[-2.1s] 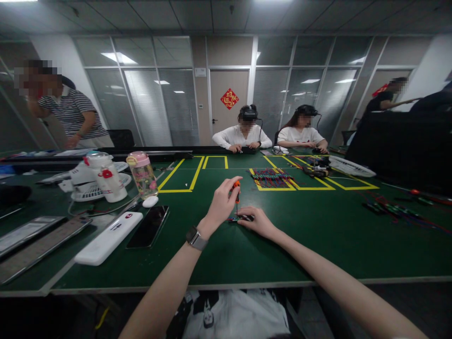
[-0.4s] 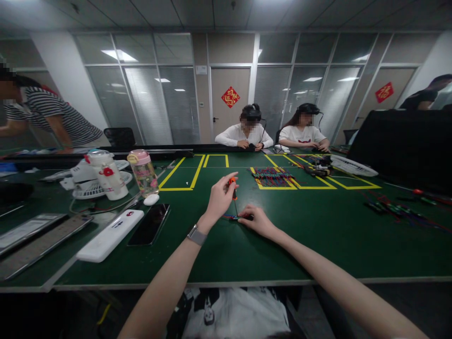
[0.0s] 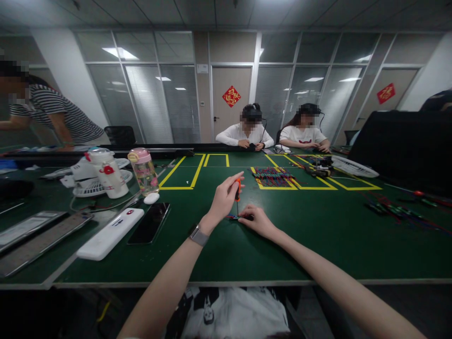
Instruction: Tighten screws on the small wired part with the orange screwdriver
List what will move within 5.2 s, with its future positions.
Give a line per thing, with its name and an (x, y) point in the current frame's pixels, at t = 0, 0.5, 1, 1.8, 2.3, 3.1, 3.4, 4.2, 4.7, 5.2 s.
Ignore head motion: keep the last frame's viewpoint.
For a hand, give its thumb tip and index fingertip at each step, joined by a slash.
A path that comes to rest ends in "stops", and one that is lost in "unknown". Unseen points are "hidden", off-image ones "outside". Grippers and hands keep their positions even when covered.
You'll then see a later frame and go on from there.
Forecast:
left hand: (239, 183)/(246, 173) (240, 185)/(246, 172) (239, 185)/(243, 171) (244, 187)/(247, 180) (245, 187)/(248, 175) (245, 187)/(244, 181) (241, 186)/(248, 173) (247, 188)/(254, 179) (241, 186)/(247, 174) (241, 185)/(245, 175)

